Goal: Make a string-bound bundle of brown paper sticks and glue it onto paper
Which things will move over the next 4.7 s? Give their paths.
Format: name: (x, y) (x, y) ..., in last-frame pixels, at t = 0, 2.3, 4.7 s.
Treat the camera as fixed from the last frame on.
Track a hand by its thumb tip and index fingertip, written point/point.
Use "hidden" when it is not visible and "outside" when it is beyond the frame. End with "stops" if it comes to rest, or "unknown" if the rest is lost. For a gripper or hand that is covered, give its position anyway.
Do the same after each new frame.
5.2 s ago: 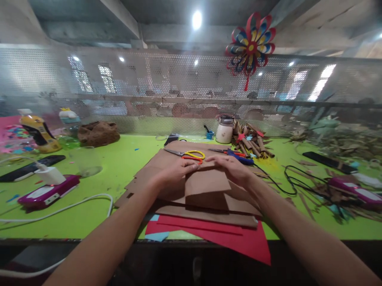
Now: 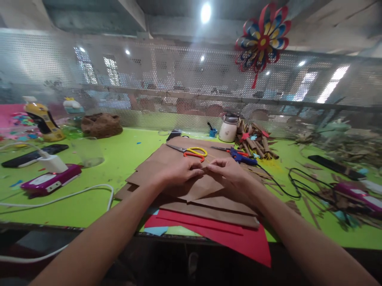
small brown paper sheet: (203, 183) (202, 174) (200, 186)
right hand: (207, 169)/(206, 172) (213, 171)/(208, 168) (211, 191)/(206, 188)

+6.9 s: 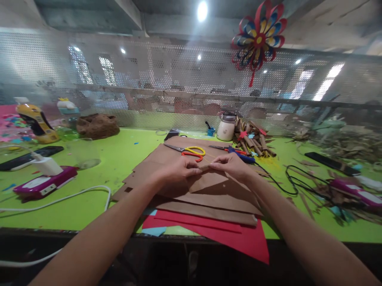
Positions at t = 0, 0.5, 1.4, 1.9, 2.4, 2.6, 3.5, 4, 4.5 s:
small brown paper sheet: (207, 178) (205, 177) (208, 180) (202, 181) (197, 188) (198, 190) (201, 187) (202, 182) (202, 182)
left hand: (201, 173)/(201, 179) (200, 173)/(195, 178) (203, 183)/(204, 191) (196, 152)/(200, 157) (199, 181)/(197, 183) (197, 182)/(195, 185) (201, 183)/(202, 185) unknown
right hand: (211, 166)/(210, 170) (212, 166)/(214, 174) (215, 186)/(206, 179) (206, 176)/(204, 181) (200, 182)/(200, 187) (202, 183)/(202, 186) (202, 187)/(197, 185) (204, 190)/(200, 188) (209, 190)/(201, 185)

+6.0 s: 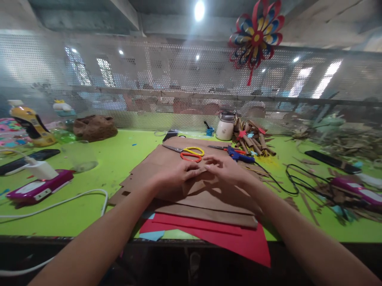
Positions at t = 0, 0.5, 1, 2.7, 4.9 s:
small brown paper sheet: (202, 176) (203, 175) (203, 174) (204, 185) (203, 181)
right hand: (206, 170)/(201, 165) (206, 169)/(211, 176) (208, 166)/(215, 173) (206, 179)/(196, 177) (212, 187)/(203, 188)

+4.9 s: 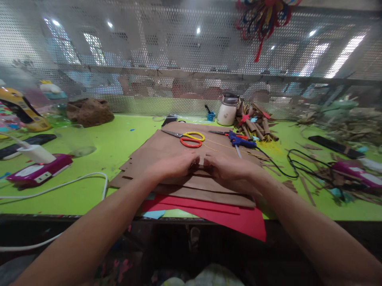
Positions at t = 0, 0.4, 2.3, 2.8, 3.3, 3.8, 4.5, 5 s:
small brown paper sheet: (201, 165) (200, 165) (201, 156) (202, 153) (201, 154) stops
left hand: (193, 170)/(196, 170) (189, 171)/(191, 169) (200, 159)/(204, 162) (202, 158)/(204, 159) (203, 156)/(204, 166) (204, 158)/(198, 167) (197, 162)/(191, 168) (195, 158)/(185, 165)
right hand: (211, 171)/(201, 172) (212, 172)/(211, 172) (206, 157)/(200, 148) (208, 147)/(208, 153) (207, 146)/(217, 158) (204, 153)/(206, 159) (205, 151)/(210, 158) (207, 149)/(213, 156)

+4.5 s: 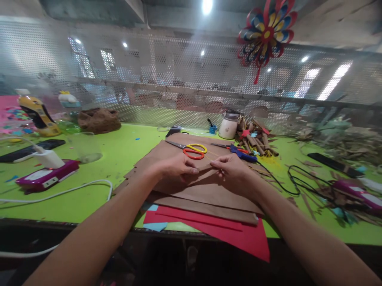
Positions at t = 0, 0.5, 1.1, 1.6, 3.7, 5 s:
small brown paper sheet: (205, 169) (205, 168) (213, 162) (208, 171) (203, 181) (202, 171)
left hand: (202, 174)/(196, 180) (199, 169)/(190, 176) (204, 168)/(202, 176) (199, 150)/(203, 154) (188, 182)/(189, 184) (205, 171)/(208, 178)
right hand: (210, 163)/(214, 171) (211, 161)/(216, 168) (218, 172)/(207, 159) (209, 167)/(206, 168) (217, 184)/(215, 184) (211, 174)/(206, 171)

